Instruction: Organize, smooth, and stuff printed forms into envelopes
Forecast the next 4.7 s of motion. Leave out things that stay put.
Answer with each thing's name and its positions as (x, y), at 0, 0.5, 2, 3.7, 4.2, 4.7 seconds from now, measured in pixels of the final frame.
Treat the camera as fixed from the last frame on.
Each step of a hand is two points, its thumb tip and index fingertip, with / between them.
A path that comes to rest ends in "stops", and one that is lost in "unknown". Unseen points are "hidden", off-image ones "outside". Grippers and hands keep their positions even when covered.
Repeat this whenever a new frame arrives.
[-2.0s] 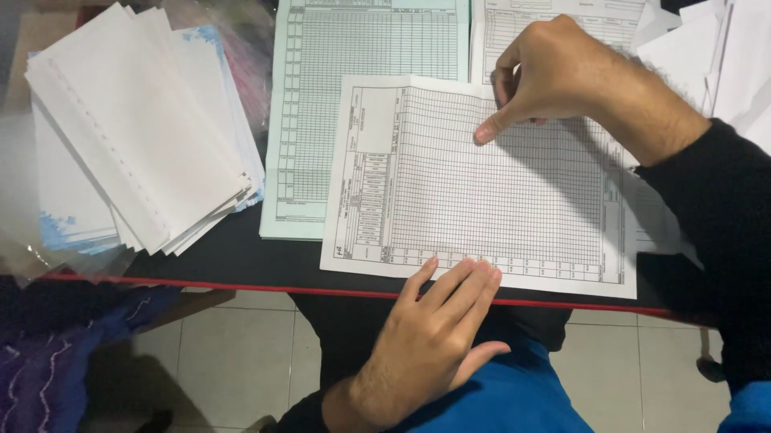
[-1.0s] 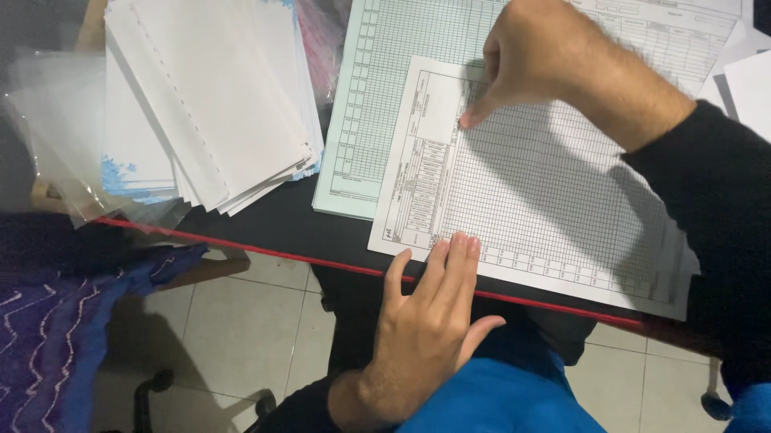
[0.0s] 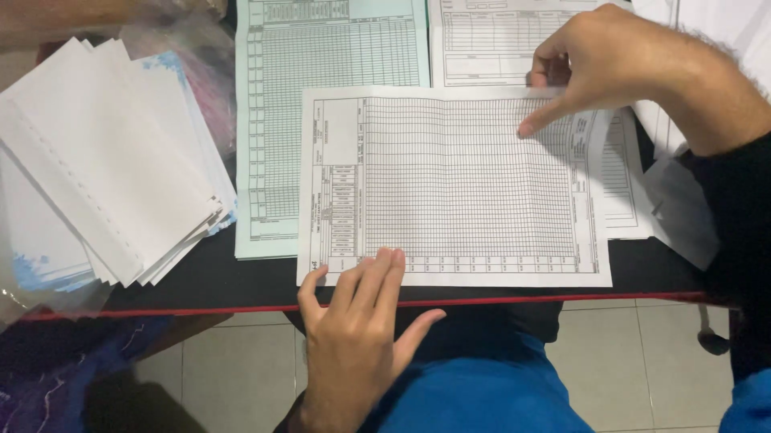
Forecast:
white printed grid form: (454, 185) (473, 169) (487, 146) (511, 109) stops
left hand: (441, 310)/(397, 260) (468, 277)/(462, 255) (421, 74)/(400, 43) unknown
right hand: (522, 139)/(550, 108) (587, 83)/(566, 69) (605, 220)/(608, 190) (654, 203)/(621, 170) (656, 211)/(623, 173) (652, 205)/(623, 172)

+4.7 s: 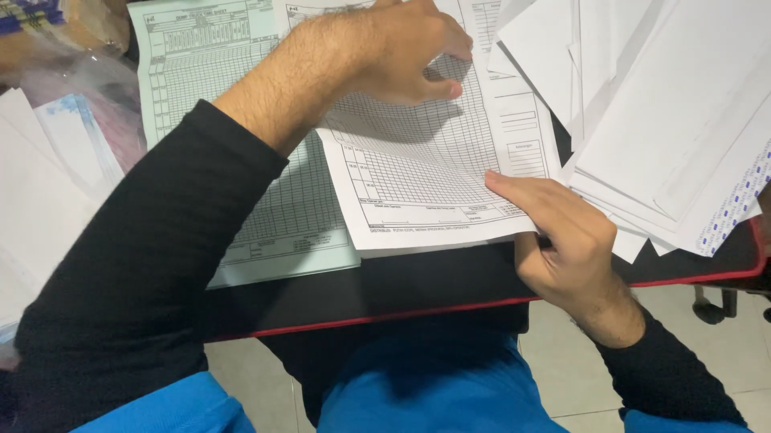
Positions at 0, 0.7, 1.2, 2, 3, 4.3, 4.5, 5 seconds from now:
white printed grid form: (407, 120) (434, 113) (445, 117) (441, 99) stops
left hand: (460, 93)/(467, 58) (447, 103)/(426, 36) (466, 99)/(461, 35) (450, 84)/(458, 22) (447, 80)/(454, 18) (412, 208)/(423, 40) (409, 205)/(420, 39) (416, 188)/(418, 31)
right hand: (532, 210)/(494, 181) (544, 197)/(532, 174) (548, 221)/(524, 182) (513, 243)/(502, 203) (465, 244)/(473, 214) (436, 254)/(431, 186) (438, 254)/(441, 187) (447, 266)/(452, 196)

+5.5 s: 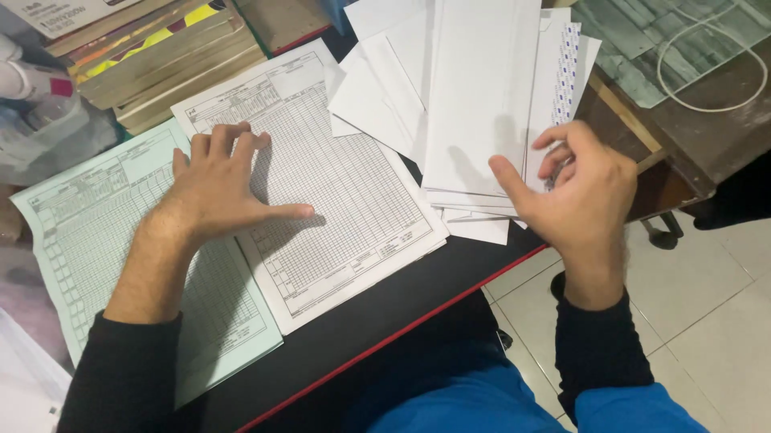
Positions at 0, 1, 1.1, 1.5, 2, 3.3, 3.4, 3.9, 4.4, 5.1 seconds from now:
long white envelope: (482, 84) (491, 89) (484, 104) (378, 323) (317, 248) (328, 286) (330, 282) (405, 241) (337, 285) outside
pale green printed grid form: hidden hidden hidden hidden hidden hidden hidden (286, 324) (263, 305) (263, 305)
left hand: (311, 218)/(266, 139) (313, 214)/(274, 141) (324, 232)/(282, 142) (290, 389)/(289, 330) (260, 367)/(228, 339) (273, 349)/(277, 345) (269, 347)/(269, 348) (219, 349)/(222, 375) (241, 377)/(241, 345) outside
right hand: (495, 160)/(535, 150) (540, 135)/(552, 120) (545, 134)/(554, 119) (415, 253)/(409, 243) (342, 270)/(330, 241) (338, 267)/(365, 296) (336, 293)/(321, 253) (400, 239)/(390, 215) (336, 277)/(321, 244) (420, 249)/(403, 225)

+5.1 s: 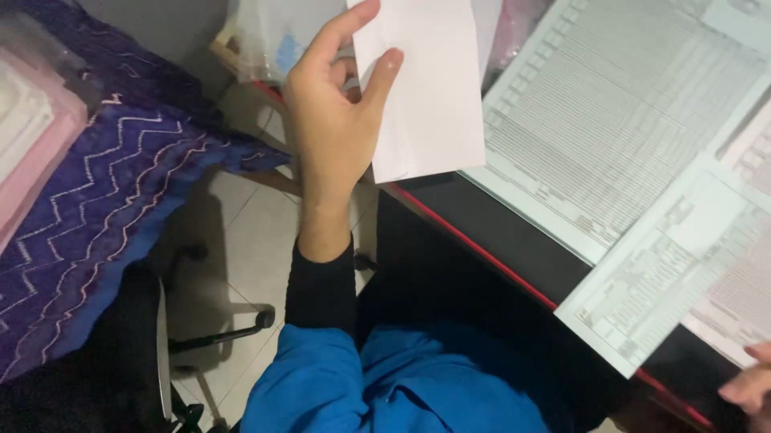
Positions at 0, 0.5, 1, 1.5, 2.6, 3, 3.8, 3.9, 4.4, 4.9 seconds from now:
long white envelope: (422, 72) (409, 21) stops
pale green printed grid form: (669, 265) (669, 265) (669, 265) (663, 250) (769, 317) (763, 317) (656, 279) (670, 272) (630, 238) (646, 237)
left hand: (392, 58)/(376, 12) (426, 84)/(391, 1) (487, 180)/(482, 105) (601, 352)/(642, 323) (707, 370)/(681, 302) (659, 309)/(657, 264) (525, 214)/(563, 191) (536, 205)/(571, 172) outside/(753, 374) (729, 411)/(740, 378)

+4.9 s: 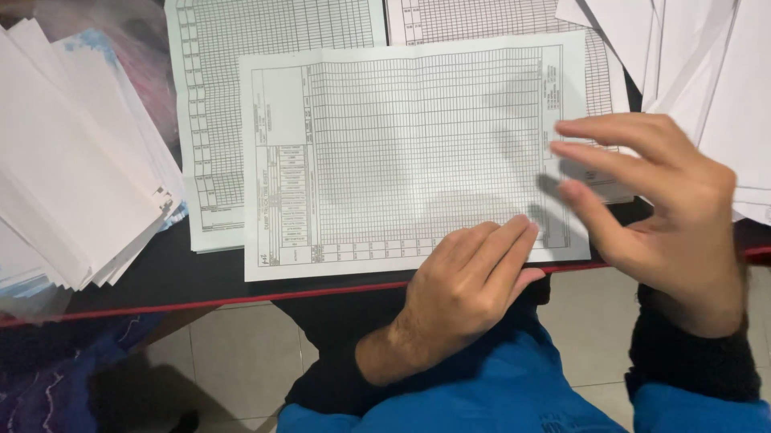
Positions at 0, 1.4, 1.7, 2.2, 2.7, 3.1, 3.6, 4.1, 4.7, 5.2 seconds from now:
pale green printed grid form: (419, 156) (389, 159) (360, 162) (329, 182) (297, 195) (306, 186) (351, 163) (368, 159) (382, 157) (394, 159)
left hand: (542, 265)/(530, 233) (445, 224)/(419, 202) (445, 230)/(414, 207) (368, 286)/(350, 269) (351, 277)/(324, 269) (359, 276)/(325, 270) (343, 255)/(319, 179) (352, 246)/(320, 75) (346, 251)/(320, 79) (429, 138)/(436, 33)
right hand: (562, 174)/(559, 143) (466, 180)/(427, 97) (418, 200)/(381, 136) (421, 179)/(382, 104) (360, 241)/(329, 215) (349, 169)/(308, 127) (359, 213)/(300, 104) (374, 243)/(314, 89) (447, 238)/(428, 97) (445, 238)/(429, 99)

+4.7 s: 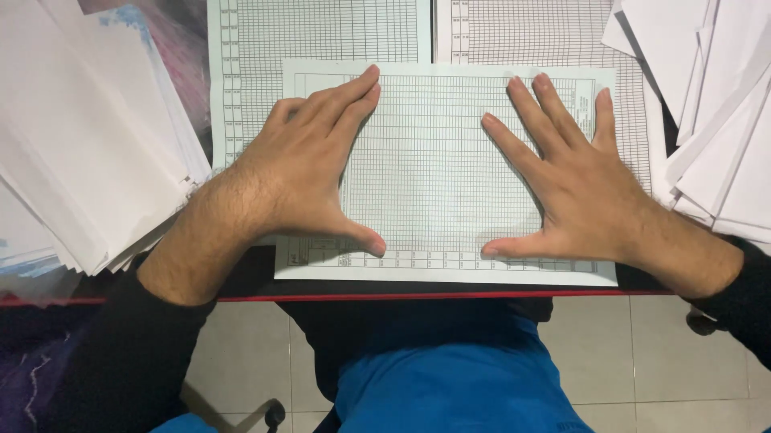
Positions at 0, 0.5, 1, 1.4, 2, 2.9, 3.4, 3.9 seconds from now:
pale green printed grid form: (448, 174) (451, 177) (464, 171) (462, 173) (461, 174) (457, 179) (475, 167) (413, 121)
left hand: (383, 259)/(375, 86) (482, 156)/(504, 54) (512, 68)/outside (508, 89)/outside (463, 242)/(461, 133) (360, 233)/(283, 167) (368, 305)/(323, 265) (398, 270)/(399, 277)
right hand: (487, 256)/(486, 115) (485, 255)/(488, 117) (489, 245)/(499, 110) (487, 248)/(498, 110) (490, 238)/(491, 115) (495, 109)/(500, 66) (536, 70)/(508, 37) (542, 128)/(547, 91)

